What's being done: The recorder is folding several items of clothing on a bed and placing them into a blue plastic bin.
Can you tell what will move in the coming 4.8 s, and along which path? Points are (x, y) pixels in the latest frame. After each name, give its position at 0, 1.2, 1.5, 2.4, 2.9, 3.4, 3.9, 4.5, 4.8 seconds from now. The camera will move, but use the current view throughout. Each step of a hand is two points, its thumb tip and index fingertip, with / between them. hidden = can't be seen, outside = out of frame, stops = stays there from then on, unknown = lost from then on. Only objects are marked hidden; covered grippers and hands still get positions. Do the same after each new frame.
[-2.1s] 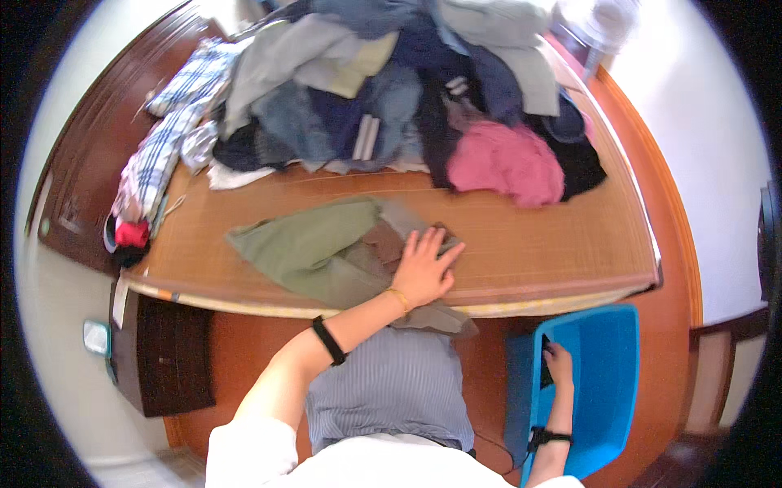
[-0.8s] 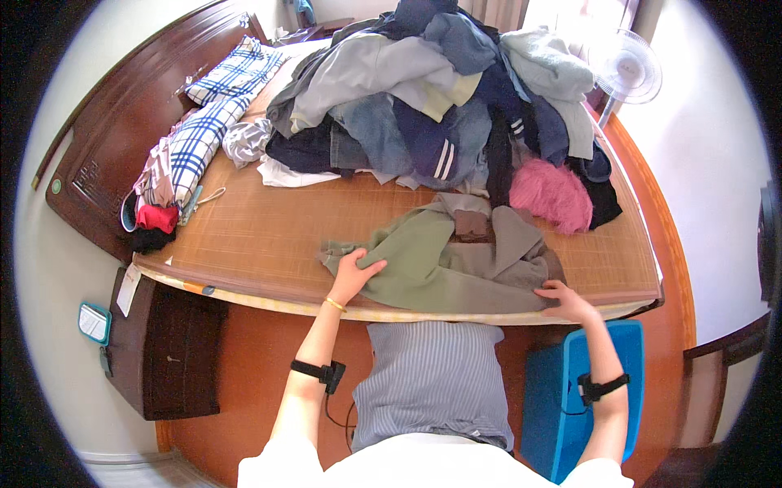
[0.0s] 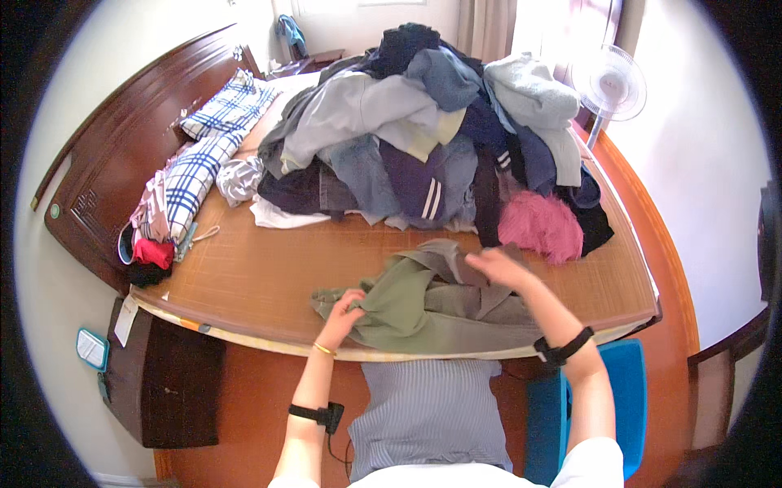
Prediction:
green and brown sweatshirt: (434, 305) (415, 332) (417, 316) (440, 324) (429, 322) (431, 327) (436, 321) (432, 316) (437, 326)
left hand: (366, 307)/(366, 304) (387, 420)/(406, 411) (413, 425)/(421, 409) (404, 273)/(401, 257) (355, 216)/(347, 215) (402, 261)/(400, 235) (395, 298)/(407, 277) (345, 381)/(366, 360) (358, 399)/(368, 386)
right hand: (471, 256)/(475, 261) (497, 264)/(496, 266) (472, 196)/(469, 161) (512, 291)/(512, 268) (492, 300)/(488, 280) (497, 263)/(498, 247) (503, 296)/(499, 278) (501, 382)/(492, 365) (527, 390)/(528, 382)

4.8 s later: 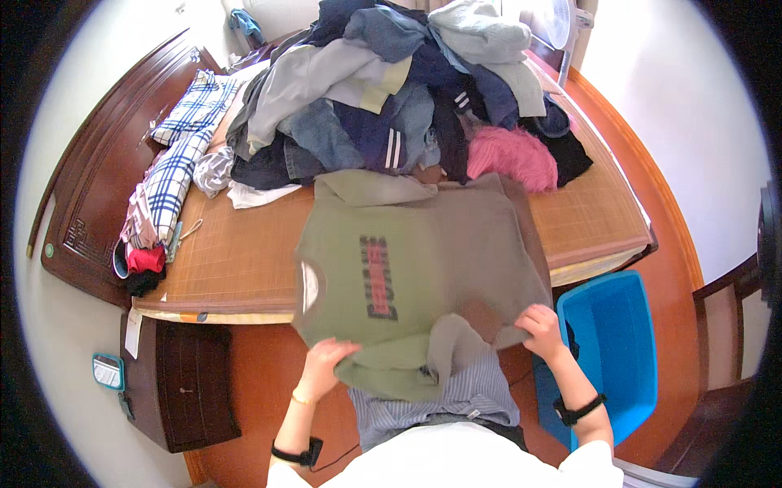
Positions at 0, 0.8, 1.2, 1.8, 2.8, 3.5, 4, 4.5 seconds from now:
green and brown sweatshirt: (418, 274) (422, 254) (430, 257) (422, 267) (418, 266) (410, 259) (412, 264) (431, 264)
left hand: (350, 360)/(357, 345) (320, 290)/(303, 267) (325, 299)/(316, 281) (369, 248)/(367, 241) (377, 251)/(377, 226) (379, 250)/(379, 224) (378, 250)/(379, 225) (404, 237)/(393, 225)
right hand: (522, 331)/(520, 322) (523, 253)/(542, 218) (543, 253)/(546, 242) (461, 209)/(458, 205) (387, 206)/(396, 178) (403, 91)/(407, 83) (417, 142)/(412, 125) (528, 236)/(525, 218)

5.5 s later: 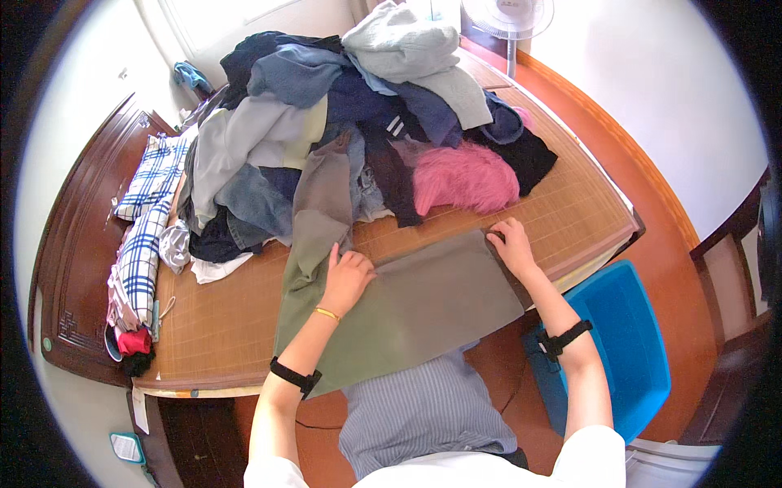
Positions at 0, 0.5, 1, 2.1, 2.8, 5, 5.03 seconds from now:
green and brown sweatshirt: (403, 305) (413, 304) (397, 318) (379, 322) (396, 321) (407, 311) (408, 312)
left hand: (372, 275)/(369, 263) (400, 292)/(396, 271) (436, 303)/(427, 278) (313, 357)/(303, 357) (340, 309)/(340, 294) (387, 292)/(387, 265) (387, 293)/(387, 265)
right hand: (491, 232)/(494, 219) (454, 270)/(449, 246) (489, 257)/(485, 235) (319, 284)/(321, 280) (395, 226)/(377, 216) (456, 265)/(453, 243) (456, 266)/(452, 243)

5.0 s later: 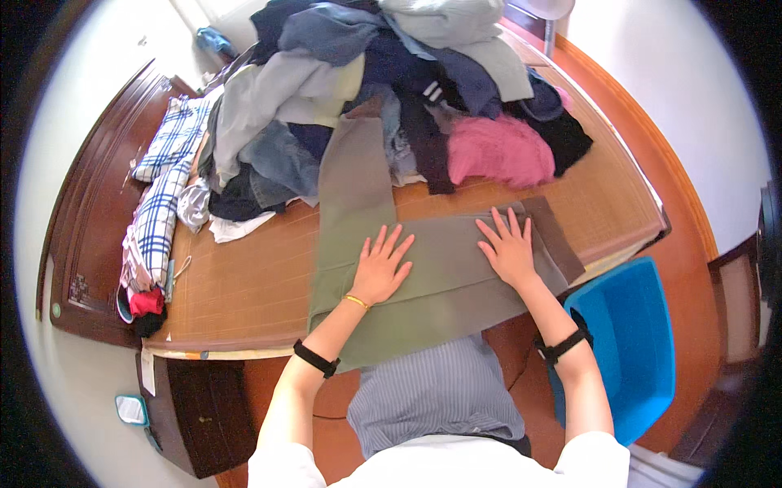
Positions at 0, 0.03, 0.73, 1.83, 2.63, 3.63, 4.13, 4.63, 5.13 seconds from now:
green and brown sweatshirt: (428, 283) (428, 284) (417, 273) (431, 279) (438, 282) (433, 267) (416, 267) (426, 265) (440, 258)
left hand: (409, 262)/(411, 234) (409, 263)/(411, 234) (386, 263)/(381, 236) (355, 293)/(361, 289) (355, 285)/(363, 275) (411, 233)/(405, 205) (334, 309)/(299, 295) (322, 298)/(339, 292) (377, 278)/(358, 254)
right hand: (482, 241)/(480, 218) (482, 242)/(480, 218) (409, 157)/(395, 137) (516, 248)/(521, 229) (527, 234)/(521, 220) (479, 231)/(479, 206) (350, 283)/(351, 251) (348, 271)/(352, 249) (367, 289)/(368, 260)

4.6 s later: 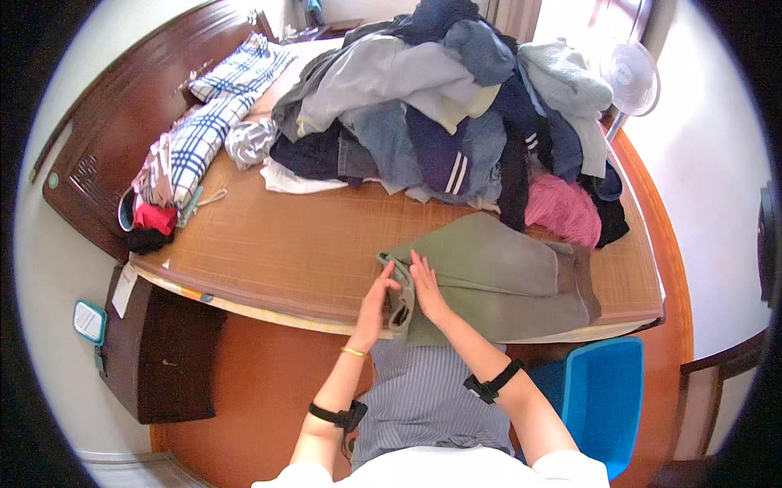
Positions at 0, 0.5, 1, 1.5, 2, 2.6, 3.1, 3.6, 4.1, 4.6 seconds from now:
green and brown sweatshirt: (486, 283) (494, 281) (490, 283) (513, 281) (509, 282) (511, 279) (520, 282) (525, 284) (519, 280) (492, 288)
left hand: (383, 283)/(397, 283) (426, 282)/(416, 253) (406, 301)/(389, 271) (443, 281)/(442, 256) (455, 270)/(454, 241) (437, 280)/(413, 255) (483, 272)/(488, 247) (499, 273)/(507, 246) (466, 265)/(451, 245) (472, 283)/(481, 259)
right hand: (409, 266)/(413, 247) (432, 287)/(438, 262) (410, 294)/(416, 272) (448, 279)/(458, 253) (445, 310)/(458, 276) (428, 275)/(451, 257) (482, 265)/(481, 250) (473, 297)/(498, 272) (470, 282)/(492, 263) (475, 281)/(461, 279)

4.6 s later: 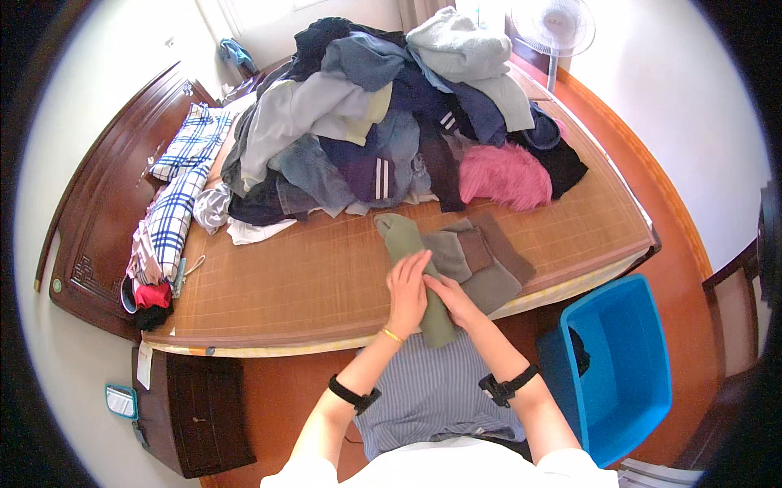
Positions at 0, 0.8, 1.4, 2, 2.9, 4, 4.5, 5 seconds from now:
green and brown sweatshirt: (446, 274) (448, 262) (456, 272) (464, 265) (482, 280) (593, 356) hidden hidden
left hand: (422, 276)/(423, 250) (423, 261)/(412, 236) (463, 279)/(456, 248) (471, 262)/(463, 233) (476, 277)/(469, 262) (519, 302)/(513, 269) (508, 302)/(507, 271) (419, 294)/(413, 268)
right hand: (427, 273)/(418, 274) (419, 310)/(429, 266) (473, 298)/(472, 274) (472, 298)/(485, 258) (492, 307)/(520, 273) (569, 361)/(564, 367) (591, 321)/(593, 311) (536, 150)/(533, 140)

